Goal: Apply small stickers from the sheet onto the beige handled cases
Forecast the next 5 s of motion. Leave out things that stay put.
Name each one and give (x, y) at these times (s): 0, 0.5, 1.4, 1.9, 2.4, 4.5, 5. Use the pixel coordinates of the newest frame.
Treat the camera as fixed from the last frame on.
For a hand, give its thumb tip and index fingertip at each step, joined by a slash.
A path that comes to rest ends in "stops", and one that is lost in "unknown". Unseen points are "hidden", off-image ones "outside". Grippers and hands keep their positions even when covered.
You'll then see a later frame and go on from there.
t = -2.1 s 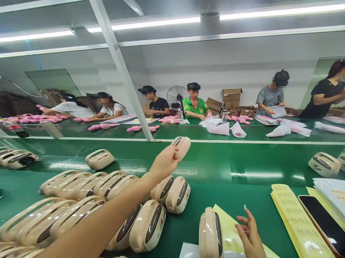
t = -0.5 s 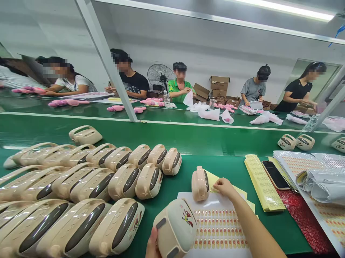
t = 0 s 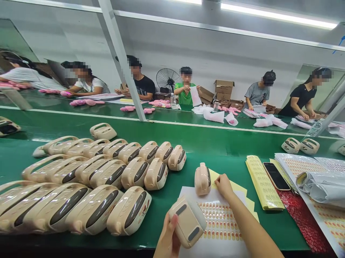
beige handled case: (187, 220) (191, 216) (185, 221) (178, 224) (169, 228) hidden hidden
beige handled case: (203, 179) (203, 179) (203, 179) (203, 179) (203, 179) (201, 200) (203, 201)
right hand: (213, 177)/(213, 176) (206, 203)/(207, 207) (228, 198)/(227, 201) (277, 193)/(275, 191) (242, 250)/(234, 230) (209, 197)/(207, 195) (246, 256)/(236, 237)

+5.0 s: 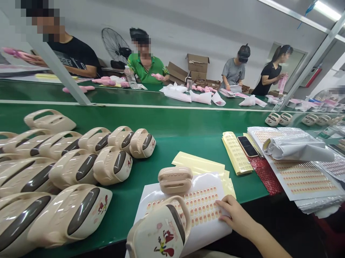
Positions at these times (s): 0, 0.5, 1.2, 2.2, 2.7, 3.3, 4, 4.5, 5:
beige handled case: hidden (162, 225) (167, 228) (178, 239) (181, 242) (179, 244) (179, 245) (155, 243) (155, 239)
right hand: (222, 214)/(213, 203) (220, 211)/(216, 216) (183, 225)/(190, 232) (183, 226)/(183, 211) (184, 231)/(181, 221) (186, 245)/(176, 223) (194, 198)/(189, 189) (183, 248)/(172, 251) (181, 237)/(171, 239)

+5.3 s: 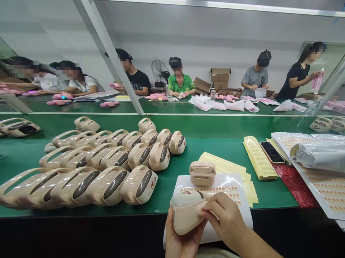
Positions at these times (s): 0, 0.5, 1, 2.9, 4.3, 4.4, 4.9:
beige handled case: (188, 211) (185, 210) (227, 189) (239, 150) stops
beige handled case: (140, 185) (140, 185) (140, 185) (181, 219) (193, 216) (194, 217) (199, 227)
left hand: (177, 210)/(188, 198) (174, 208)/(183, 194) (189, 219)/(182, 195) (159, 220)/(177, 204) (175, 214)/(182, 203) (175, 214)/(183, 203) (201, 254)/(192, 201)
right hand: (204, 210)/(202, 214) (207, 208)/(204, 217) (241, 172)/(238, 178) (229, 209)/(231, 214) (206, 212)/(212, 218) (206, 212)/(216, 213) (211, 208)/(214, 196)

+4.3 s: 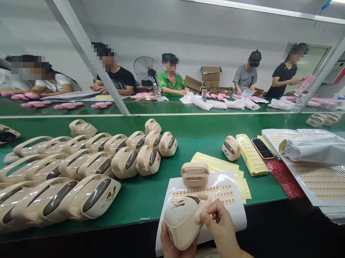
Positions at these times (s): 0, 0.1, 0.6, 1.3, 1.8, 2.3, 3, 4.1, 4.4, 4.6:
beige handled case: (186, 219) (187, 220) (192, 230) (195, 232) (193, 231) (195, 232) (190, 224) (182, 219) (217, 216) (242, 176)
left hand: (167, 219)/(174, 207) (167, 220)/(175, 207) (195, 257)/(185, 204) outside/(198, 208) outside/(193, 206) (197, 252)/(194, 208) (164, 223)/(186, 209) (159, 219)/(183, 206) (207, 227)/(209, 202) (192, 211)/(193, 198)
right hand: (200, 213)/(206, 219) (200, 213)/(210, 213) (204, 210)/(208, 196) (204, 218)/(199, 207) (208, 217)/(201, 193) (198, 209)/(194, 195) (209, 199)/(203, 192) (210, 226)/(202, 216) (231, 192)/(229, 198) (250, 171)/(250, 168)

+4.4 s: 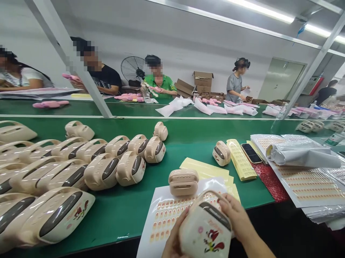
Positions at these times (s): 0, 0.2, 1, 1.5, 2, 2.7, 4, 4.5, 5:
beige handled case: (206, 228) (232, 182) (235, 172) stops
beige handled case: (131, 169) (131, 169) (125, 171) (150, 246) (143, 245) (162, 235) (168, 232) (167, 234) (179, 253)
left hand: (195, 241)/(198, 212) (179, 224)/(181, 210) (131, 170)/(129, 169) unknown
right hand: (221, 200)/(219, 206) (239, 177)/(239, 174) (213, 204)/(207, 199) outside/(157, 235) (210, 221)/(203, 215) (185, 227)/(188, 231) (193, 210)/(194, 217) (185, 221)/(195, 208) (186, 235)/(188, 211)

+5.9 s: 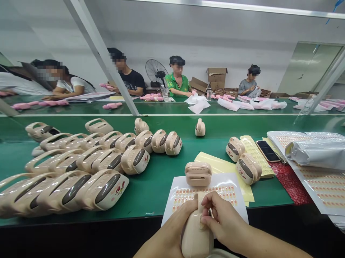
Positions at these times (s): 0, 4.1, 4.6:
beige handled case: (198, 174) (215, 129) (186, 178)
beige handled case: (197, 231) (263, 123) (263, 123)
right hand: (205, 222)/(201, 209) (212, 123)/(214, 123) (202, 154)/(196, 159)

